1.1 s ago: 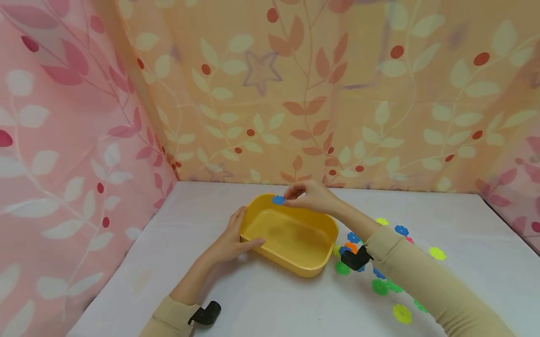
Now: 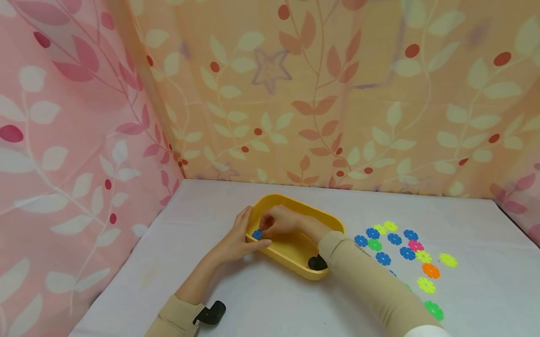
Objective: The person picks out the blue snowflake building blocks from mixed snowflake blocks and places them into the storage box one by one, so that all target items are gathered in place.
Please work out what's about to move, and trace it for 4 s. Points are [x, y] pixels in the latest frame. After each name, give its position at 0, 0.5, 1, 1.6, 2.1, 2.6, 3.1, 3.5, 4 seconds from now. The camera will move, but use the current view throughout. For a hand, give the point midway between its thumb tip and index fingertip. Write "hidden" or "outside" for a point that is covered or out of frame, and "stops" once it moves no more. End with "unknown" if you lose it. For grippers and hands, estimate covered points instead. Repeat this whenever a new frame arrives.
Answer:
right hand: [261, 234] [262, 234] [263, 222] [296, 197] [343, 211] [358, 237] [361, 254] stops

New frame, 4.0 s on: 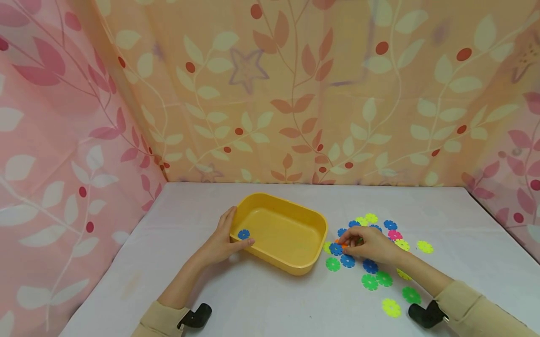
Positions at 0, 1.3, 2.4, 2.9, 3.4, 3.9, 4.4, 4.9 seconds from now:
blue snowflake block: [336, 249] [342, 224] [255, 194] [251, 210] [252, 225] stops
right hand: [342, 249] [350, 228] [261, 196] [254, 210] [255, 223] [255, 225] [255, 225] [252, 211]

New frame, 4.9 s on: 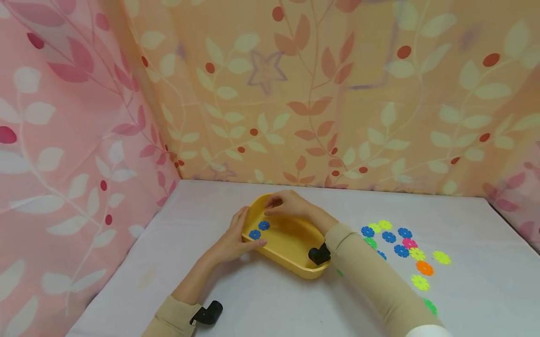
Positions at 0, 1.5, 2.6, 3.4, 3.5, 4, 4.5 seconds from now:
right hand: [264, 212] [363, 237] [362, 242] stops

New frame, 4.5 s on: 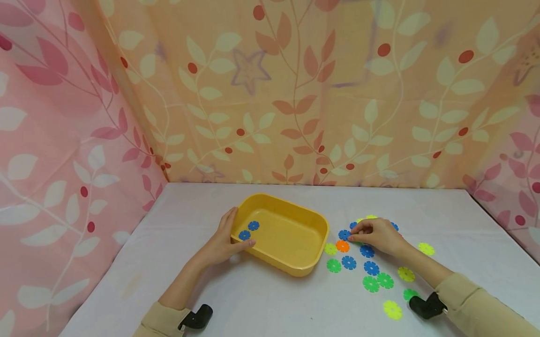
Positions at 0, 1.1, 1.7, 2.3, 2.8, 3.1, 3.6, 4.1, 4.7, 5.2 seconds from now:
blue snowflake block: [344, 235] [330, 212] [263, 186] [261, 216] [264, 220] [263, 221] [261, 216] stops
right hand: [351, 237] [335, 216] [267, 190] [264, 217] [266, 220] [264, 221] [263, 218] [269, 188] [334, 213] [366, 247]

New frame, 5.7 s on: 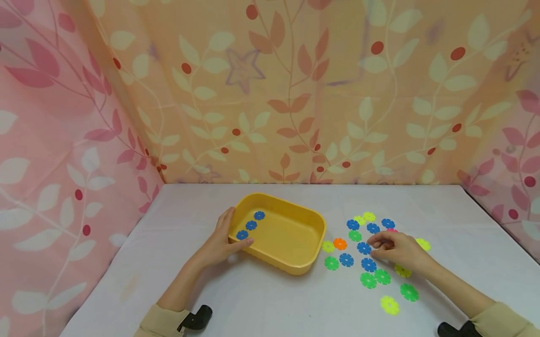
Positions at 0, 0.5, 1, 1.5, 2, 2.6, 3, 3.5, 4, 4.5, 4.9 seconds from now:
blue snowflake block: [364, 248] [364, 248] [364, 248] [356, 239] [292, 226] [257, 241] stops
right hand: [369, 251] [368, 251] [368, 252] [360, 242] [298, 230] [260, 242] [256, 243] [256, 244] [260, 223] [301, 217] [338, 225]

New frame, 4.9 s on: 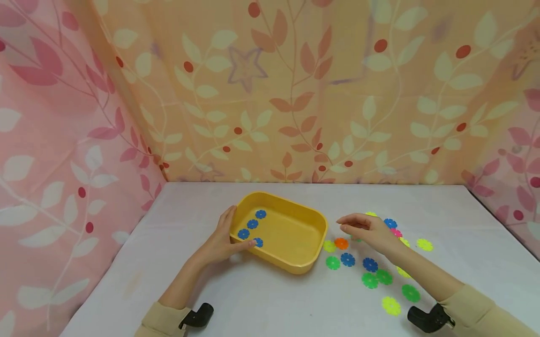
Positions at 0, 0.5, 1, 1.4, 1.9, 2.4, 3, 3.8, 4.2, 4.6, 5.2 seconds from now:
blue snowflake block: [374, 228] [374, 228] [374, 228] [375, 228] [374, 228] [374, 228] [356, 217] [278, 219] [267, 228] [264, 231] [265, 232]
right hand: [340, 225] [370, 228] [380, 231] [381, 233] [381, 233] [380, 232] [360, 221] [283, 222] [270, 230] stops

